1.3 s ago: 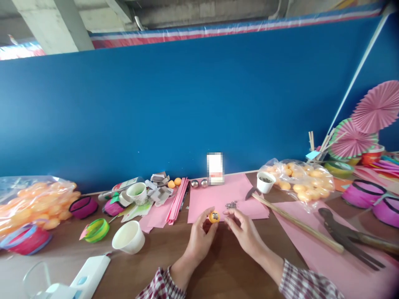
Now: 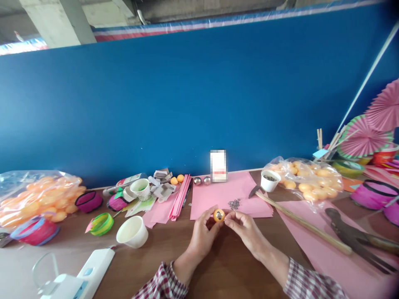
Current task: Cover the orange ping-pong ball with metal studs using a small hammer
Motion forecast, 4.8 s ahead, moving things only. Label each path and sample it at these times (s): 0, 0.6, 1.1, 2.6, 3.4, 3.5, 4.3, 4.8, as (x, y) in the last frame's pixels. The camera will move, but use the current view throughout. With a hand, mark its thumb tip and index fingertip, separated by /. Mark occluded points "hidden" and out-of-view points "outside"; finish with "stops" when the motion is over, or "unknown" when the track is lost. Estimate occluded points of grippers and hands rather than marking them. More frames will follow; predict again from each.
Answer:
right hand: (226, 219)/(227, 223) (225, 219)/(225, 224) (226, 219)/(226, 224) (226, 221)/(228, 224) (225, 221)/(229, 223) (225, 220)/(229, 223) (225, 220)/(224, 216) (224, 222)/(221, 212)

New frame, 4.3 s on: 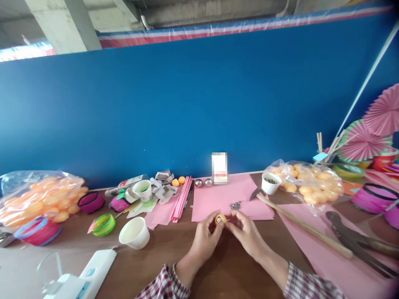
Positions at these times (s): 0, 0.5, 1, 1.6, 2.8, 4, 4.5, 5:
right hand: (227, 222)/(225, 218) (226, 224)/(223, 214) (227, 225)/(222, 215) (246, 204)/(239, 198) (238, 213)/(236, 215) (226, 221)/(226, 225) stops

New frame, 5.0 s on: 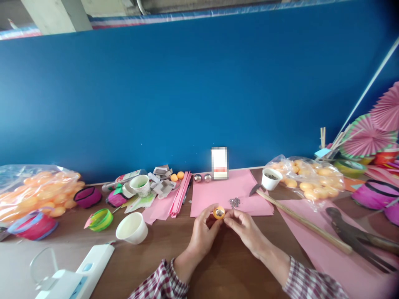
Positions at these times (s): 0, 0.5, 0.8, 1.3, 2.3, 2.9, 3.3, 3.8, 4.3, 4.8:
right hand: (226, 217)/(226, 221) (225, 217)/(226, 222) (225, 217)/(226, 222) (225, 218)/(226, 222) (225, 220)/(227, 222) (225, 219)/(228, 221) (226, 216)/(229, 213) (226, 217)/(223, 213) stops

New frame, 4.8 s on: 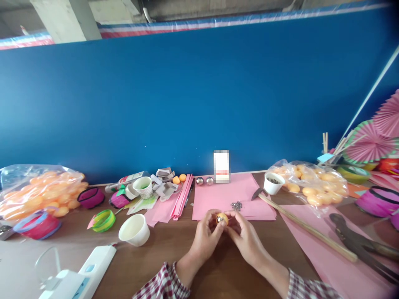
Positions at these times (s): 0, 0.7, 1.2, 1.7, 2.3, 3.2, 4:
left hand: (224, 222)/(223, 214) (226, 224)/(224, 213) (225, 220)/(229, 220) (223, 220)/(224, 210) (227, 223)/(224, 210) stops

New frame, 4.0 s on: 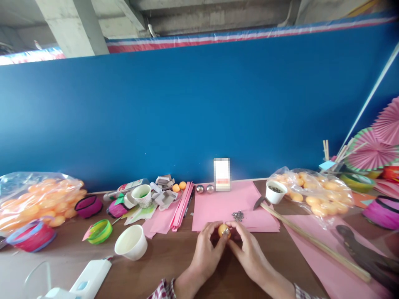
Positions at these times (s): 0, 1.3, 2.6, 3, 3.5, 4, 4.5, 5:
left hand: (226, 234)/(227, 224) (225, 233)/(224, 223) (221, 233)/(221, 221) (220, 232)/(220, 219) (220, 234)/(217, 217) (221, 236)/(218, 216) (221, 235)/(222, 217) (221, 236)/(224, 223)
right hand: (232, 239)/(227, 226) (232, 239)/(226, 224) (232, 236)/(227, 222) (232, 235)/(227, 221) (233, 234)/(227, 222) (243, 223)/(238, 213) (249, 218)/(240, 208) (250, 217)/(240, 210)

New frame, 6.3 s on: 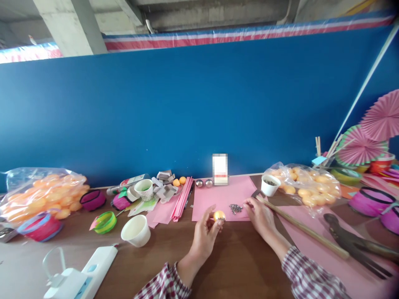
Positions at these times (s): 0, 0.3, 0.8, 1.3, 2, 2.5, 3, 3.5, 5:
right hand: (247, 205)/(245, 205) (237, 210)/(237, 212) (229, 218)/(231, 225) (230, 219)/(231, 225) (229, 220)/(230, 226) (229, 220)/(229, 226) (228, 221)/(229, 225) (229, 222)/(230, 224) (228, 219)/(229, 221)

